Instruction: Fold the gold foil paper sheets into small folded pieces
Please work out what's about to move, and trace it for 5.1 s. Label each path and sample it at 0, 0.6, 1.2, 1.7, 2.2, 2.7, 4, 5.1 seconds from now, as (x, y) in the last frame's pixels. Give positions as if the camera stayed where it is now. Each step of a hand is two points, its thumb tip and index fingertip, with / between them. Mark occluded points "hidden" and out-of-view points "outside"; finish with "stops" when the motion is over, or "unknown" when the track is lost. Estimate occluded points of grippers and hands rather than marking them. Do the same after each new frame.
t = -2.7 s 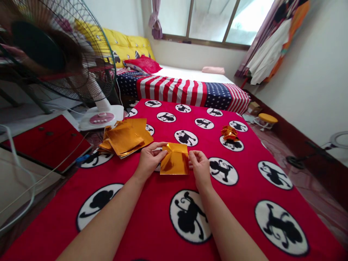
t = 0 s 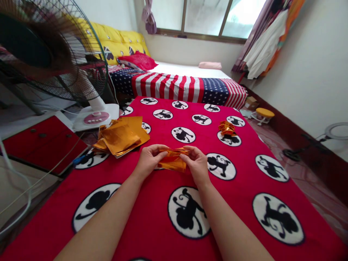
left hand: (171, 153)/(169, 150) (172, 154)/(168, 150) (168, 151)/(166, 149) (169, 151)/(166, 150) (166, 151)/(165, 149) (167, 151)/(166, 150) (172, 154)/(171, 154) (174, 155)/(172, 157)
right hand: (181, 154)/(184, 149) (181, 154)/(185, 151) (183, 153)/(186, 148) (183, 153)/(185, 150) (183, 154)/(184, 150) (185, 152)/(185, 155) (180, 155)/(182, 157) (179, 157)/(178, 157)

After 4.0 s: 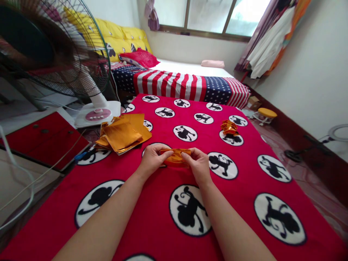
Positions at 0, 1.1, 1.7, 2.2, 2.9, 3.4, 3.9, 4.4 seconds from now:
gold foil paper sheet: (176, 158) (177, 162) (177, 162) (177, 162) (178, 162) (176, 157) (175, 162) (175, 166)
left hand: (174, 152)/(173, 152) (176, 153)/(174, 155) (177, 154)/(175, 155) (177, 155)/(174, 155) (177, 154)/(175, 154) (172, 148)/(167, 146) (172, 151)/(167, 149) (168, 157)/(167, 156)

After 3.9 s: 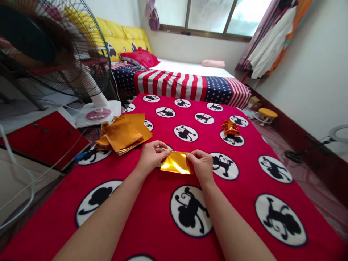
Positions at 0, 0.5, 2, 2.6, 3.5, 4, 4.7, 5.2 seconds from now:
left hand: (172, 151)/(168, 149) (168, 157)/(167, 156) (173, 155)/(168, 158) (169, 156)/(167, 156) (170, 151)/(165, 152) (174, 153)/(174, 154) (172, 150)/(171, 151) (173, 151)/(172, 155)

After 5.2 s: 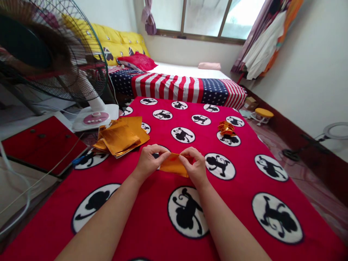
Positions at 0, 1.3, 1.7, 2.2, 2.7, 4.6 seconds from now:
right hand: (181, 156)/(181, 159) (178, 156)/(178, 161) (180, 155)/(179, 159) (182, 155)/(183, 155) (181, 159)/(182, 159) (181, 158)/(186, 145)

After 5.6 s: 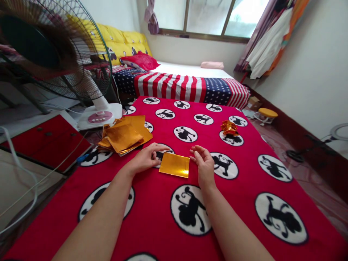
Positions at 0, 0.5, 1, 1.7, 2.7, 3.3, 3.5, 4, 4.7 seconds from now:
gold foil paper sheet: (175, 165) (173, 154) (170, 148) (185, 150) (182, 160) (181, 157) (181, 157) (181, 159) (179, 160)
left hand: (160, 162)/(170, 150) (167, 151)/(168, 154) (165, 145)/(163, 149) (181, 156)/(176, 154) (175, 153)/(171, 157) (175, 154)/(173, 144) (174, 154)/(172, 155) (173, 149)/(172, 152) (173, 151)/(170, 145)
right hand: (195, 151)/(196, 148) (197, 150)/(195, 148) (190, 152)/(190, 147) (185, 155)/(184, 155) (193, 150)/(197, 147) (191, 153)/(193, 150) (192, 153)/(194, 149) (192, 152)/(191, 153) (191, 153)/(190, 152)

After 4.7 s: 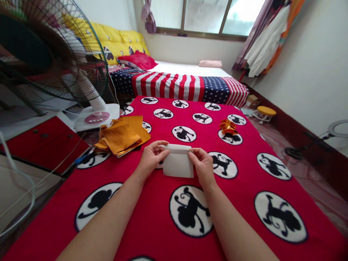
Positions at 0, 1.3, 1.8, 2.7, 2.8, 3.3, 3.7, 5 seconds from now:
gold foil paper sheet: (178, 160) (174, 164) (180, 147) (176, 170) (176, 169) (172, 156) (173, 159) (175, 157)
left hand: (171, 151)/(168, 145) (171, 151)/(169, 142) (153, 137)/(165, 140) (173, 153)/(171, 144) (174, 155)/(171, 146) (166, 146)/(159, 141) (168, 148)/(166, 146) (170, 152)/(169, 150)
right hand: (189, 153)/(189, 152) (181, 159)/(183, 149) (186, 155)/(186, 151) (184, 162)/(184, 162) (183, 160)/(184, 159) (187, 156)/(187, 149) (188, 155)/(186, 148) (190, 157)/(185, 153)

